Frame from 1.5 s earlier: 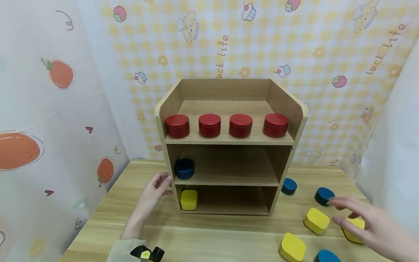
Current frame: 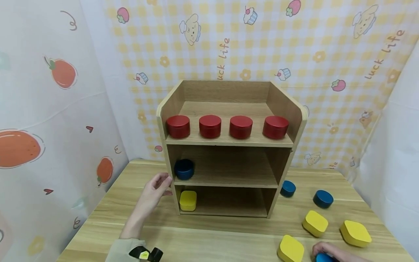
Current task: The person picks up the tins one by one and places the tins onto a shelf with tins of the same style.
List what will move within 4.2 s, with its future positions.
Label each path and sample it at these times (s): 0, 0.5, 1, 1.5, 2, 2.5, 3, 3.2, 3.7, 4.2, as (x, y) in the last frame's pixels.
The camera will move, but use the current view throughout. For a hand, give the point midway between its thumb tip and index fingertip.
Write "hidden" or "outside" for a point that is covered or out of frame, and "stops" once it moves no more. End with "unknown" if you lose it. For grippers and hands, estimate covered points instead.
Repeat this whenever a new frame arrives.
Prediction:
round blue tin: (323, 258) (323, 260) (321, 250) (292, 223) (268, 206) (248, 191) (228, 177) (222, 172) (214, 168) (211, 168)
right hand: (317, 259) outside (316, 253) (286, 228) (261, 209) (240, 193) (221, 178) (215, 173) (208, 168) (205, 168)

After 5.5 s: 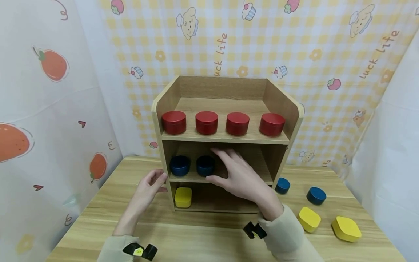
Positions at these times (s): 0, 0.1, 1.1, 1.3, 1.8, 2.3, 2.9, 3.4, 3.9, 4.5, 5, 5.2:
round blue tin: (316, 196) (316, 196) (316, 196) (316, 196) (316, 196) (316, 196) (316, 196) (315, 196) (316, 190) (316, 179) stops
right hand: (207, 164) (208, 167) (292, 185) (302, 181) (311, 180) (318, 184) (317, 188) (312, 193) (312, 188) (311, 177) (309, 176) (308, 179)

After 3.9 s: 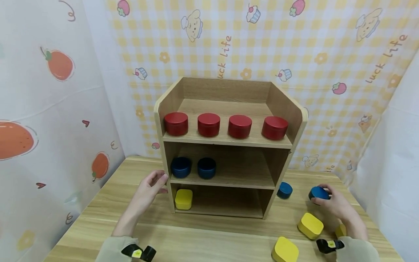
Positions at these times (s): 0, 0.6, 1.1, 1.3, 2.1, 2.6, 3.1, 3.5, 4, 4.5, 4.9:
round blue tin: (319, 195) (320, 184) (318, 183) (317, 185) (291, 194) (266, 191) (247, 176) (237, 171) (234, 169) stops
right hand: (315, 193) (314, 182) (312, 181) (311, 184) (284, 196) (257, 193) (239, 177) (229, 170) (228, 167) stops

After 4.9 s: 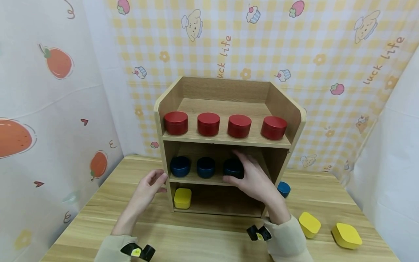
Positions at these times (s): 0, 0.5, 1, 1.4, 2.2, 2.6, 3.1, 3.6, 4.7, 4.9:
round blue tin: (283, 189) (283, 189) (283, 189) (283, 189) (283, 189) (283, 189) (283, 189) (283, 189) (292, 179) (294, 178)
right hand: (227, 164) (236, 172) (264, 179) (289, 180) (293, 177) (286, 178) (280, 184) (279, 188) (286, 178) (288, 177)

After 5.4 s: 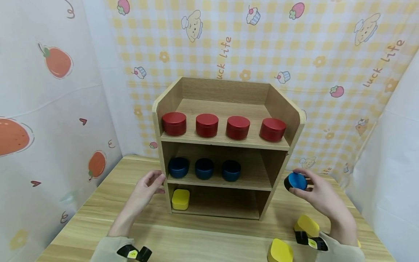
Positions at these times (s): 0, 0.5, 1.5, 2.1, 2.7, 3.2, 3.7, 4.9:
round blue tin: (295, 183) (295, 184) (284, 188) (266, 185) (257, 176) stops
right hand: (290, 180) (291, 183) (279, 188) (260, 186) (252, 175) (253, 172) (253, 172) (259, 188)

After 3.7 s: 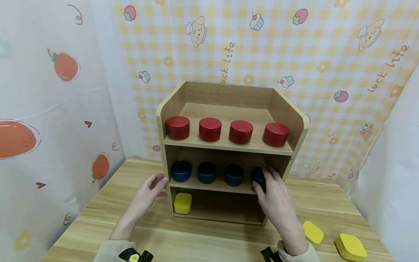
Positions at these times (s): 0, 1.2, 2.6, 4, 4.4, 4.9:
square yellow tin: (284, 257) (284, 257) (284, 257) (281, 256) (274, 254) (259, 247)
right hand: (256, 176) (262, 192) (278, 257) (278, 257) (270, 256) (253, 248)

